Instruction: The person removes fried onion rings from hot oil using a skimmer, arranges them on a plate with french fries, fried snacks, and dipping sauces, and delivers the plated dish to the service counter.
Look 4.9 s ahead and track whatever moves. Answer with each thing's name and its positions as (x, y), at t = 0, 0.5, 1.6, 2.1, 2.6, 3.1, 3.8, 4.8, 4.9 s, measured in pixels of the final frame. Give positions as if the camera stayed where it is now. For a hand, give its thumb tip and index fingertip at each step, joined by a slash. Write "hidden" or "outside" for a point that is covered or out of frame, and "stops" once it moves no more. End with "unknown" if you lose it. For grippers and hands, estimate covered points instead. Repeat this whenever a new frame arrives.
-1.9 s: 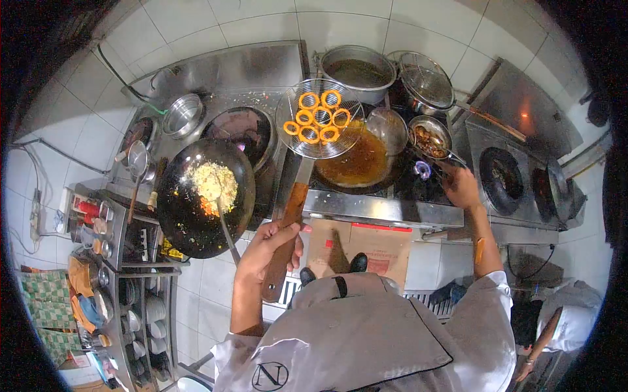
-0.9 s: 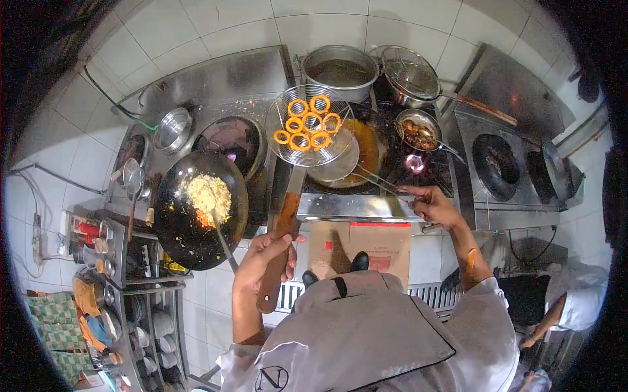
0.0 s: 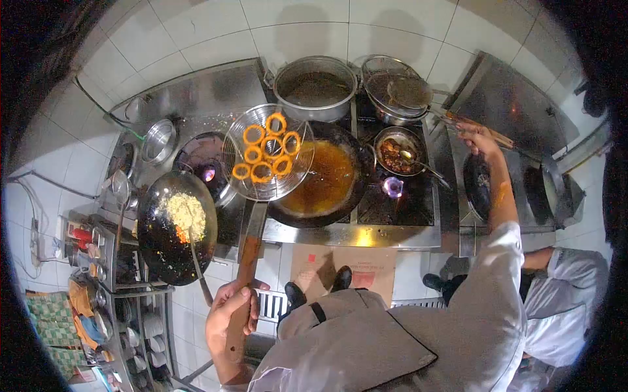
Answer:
wire skimmer with wooden handle: (261, 199) (280, 217) outside outside outside outside (228, 166) (423, 104) (425, 105)
small fine-mesh strainer: (416, 98) (399, 92) hidden hidden hidden hidden (322, 251) hidden hidden
batch of fried onion rings: (268, 149) (276, 176) outside outside outside outside hidden hidden hidden
left hand: (248, 286)/(263, 286) (266, 292)/(282, 295) outside outside outside outside (201, 391)/(197, 389) (236, 335)/(234, 336) (234, 340)/(233, 341)
right hand: (462, 133)/(457, 125) (447, 181)/(445, 179) outside outside outside outside (322, 322)/(323, 304) (480, 125)/(485, 119) (479, 125)/(483, 120)

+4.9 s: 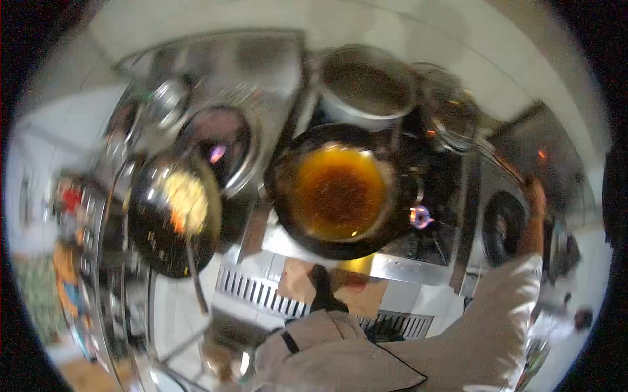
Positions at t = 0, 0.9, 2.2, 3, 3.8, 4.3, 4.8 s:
left hand: (222, 338)/(219, 337) (252, 351)/(256, 352) (281, 383)/(280, 378) (272, 380)/(274, 376) (276, 380)/(277, 378) (277, 379)/(276, 376) (164, 378)/(162, 377)
right hand: (520, 180)/(525, 175) (315, 308)/(313, 302) (324, 223)/(317, 225) (317, 230)/(310, 231) (316, 229)/(308, 229) (314, 230)/(307, 232) (280, 311)/(282, 309)

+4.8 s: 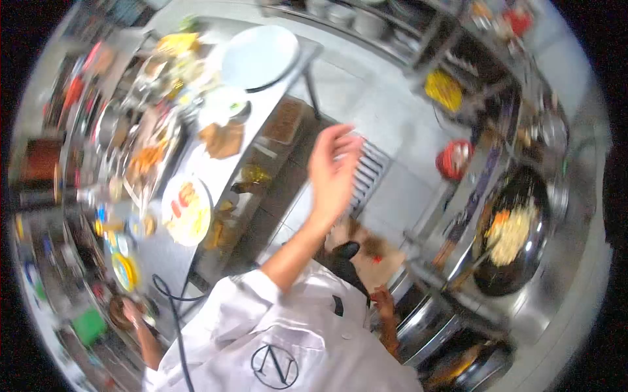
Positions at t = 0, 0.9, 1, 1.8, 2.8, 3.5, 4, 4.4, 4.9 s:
metal tongs with white grips: hidden (149, 131) (149, 131) (149, 139) (177, 164) (161, 129) (154, 128) (152, 156) (153, 168)
left hand: (358, 141)/(349, 124) (193, 237)/(193, 234) (188, 237)/(189, 235) (158, 214)/(153, 216) (159, 197)/(150, 191) (165, 191)/(155, 188) (169, 182)/(169, 185) (170, 180)/(170, 183) (167, 185)/(162, 188)
right hand: (376, 290)/(374, 287) (191, 170)/(190, 160) (165, 150)/(163, 136) (149, 132)/(146, 124) (175, 157)/(181, 156) (158, 125)/(160, 120) (152, 124)/(158, 118) (149, 152)/(153, 145) (150, 164)/(153, 157)

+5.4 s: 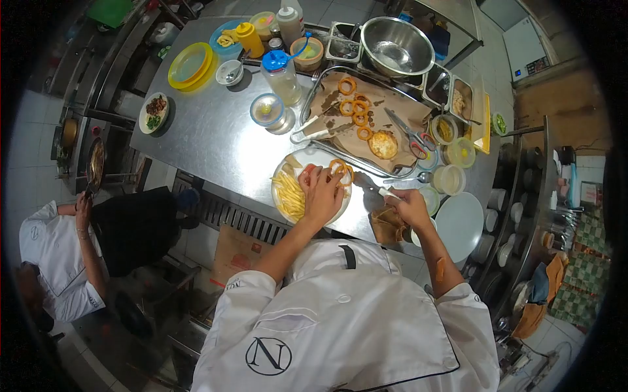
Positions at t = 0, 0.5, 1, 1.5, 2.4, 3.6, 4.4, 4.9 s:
metal tongs with white grips: (376, 188) (400, 137) (387, 125) (375, 103) (364, 175) (390, 140) (357, 119) (369, 167)
left hand: (341, 187)/(341, 172) (340, 186)/(337, 169) (326, 183)/(319, 167) (321, 185)/(315, 169) (323, 169)/(322, 156) (326, 172)/(322, 158) (315, 177)/(312, 167) (307, 176)/(303, 161)
right hand: (387, 196)/(389, 191) (406, 146)/(408, 145) (390, 130)/(395, 123) (378, 109)/(384, 107) (371, 184)/(376, 176) (401, 149)/(404, 137) (369, 126)/(370, 123) (395, 174)/(388, 167)

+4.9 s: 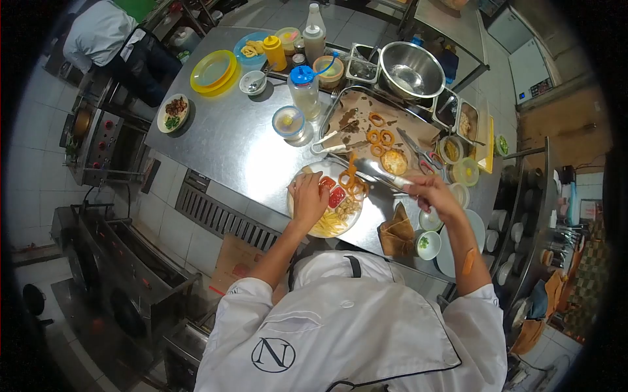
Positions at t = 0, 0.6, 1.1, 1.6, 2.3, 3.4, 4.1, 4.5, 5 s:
metal tongs with white grips: (385, 178) (371, 190) (418, 160) (411, 155) (357, 185) (385, 209) (402, 146) (395, 135) (407, 145)
left hand: (325, 186)/(321, 172) (336, 178)/(341, 166) (340, 176)/(341, 163) (333, 182)/(331, 168) (325, 171)/(325, 159) (339, 176)/(345, 167) (336, 181)/(337, 169) (326, 188)/(326, 177) (325, 189)/(324, 179)
right hand: (407, 186)/(401, 179) (383, 199)/(382, 196) (426, 171)/(429, 159) (419, 164)/(421, 151) (370, 189)/(367, 191) (397, 217)/(394, 217) (412, 155)/(415, 145) (404, 145)/(407, 134) (414, 152)/(415, 139)

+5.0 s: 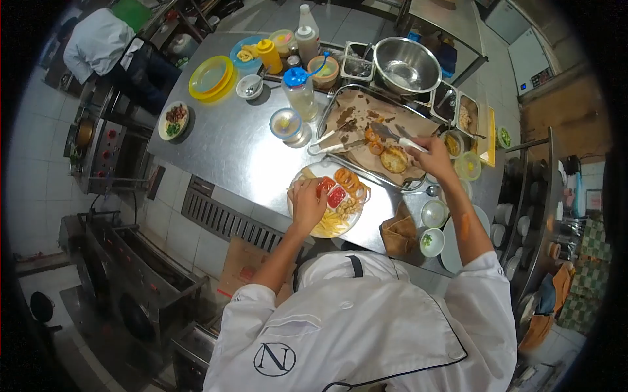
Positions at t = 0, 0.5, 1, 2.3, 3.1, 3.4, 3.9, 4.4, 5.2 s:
metal tongs with white grips: (404, 141) (352, 174) (380, 183) (396, 147) (370, 176) (405, 167) (393, 160) (344, 170) (392, 158)
left hand: (324, 190)/(322, 179) (321, 173)/(321, 162) (333, 175)/(334, 170) (328, 177)/(327, 171) (324, 170)/(320, 163) (330, 169)/(326, 163) (325, 173)/(321, 164) (305, 177)/(307, 164) (289, 204)/(276, 193)
right hand: (412, 149)/(412, 135) (366, 178)/(365, 181) (395, 189)/(394, 192) (402, 149)/(402, 151) (379, 186)/(379, 173) (415, 180)/(419, 162) (408, 173)/(407, 162) (364, 181)/(359, 170) (397, 165)/(405, 145)

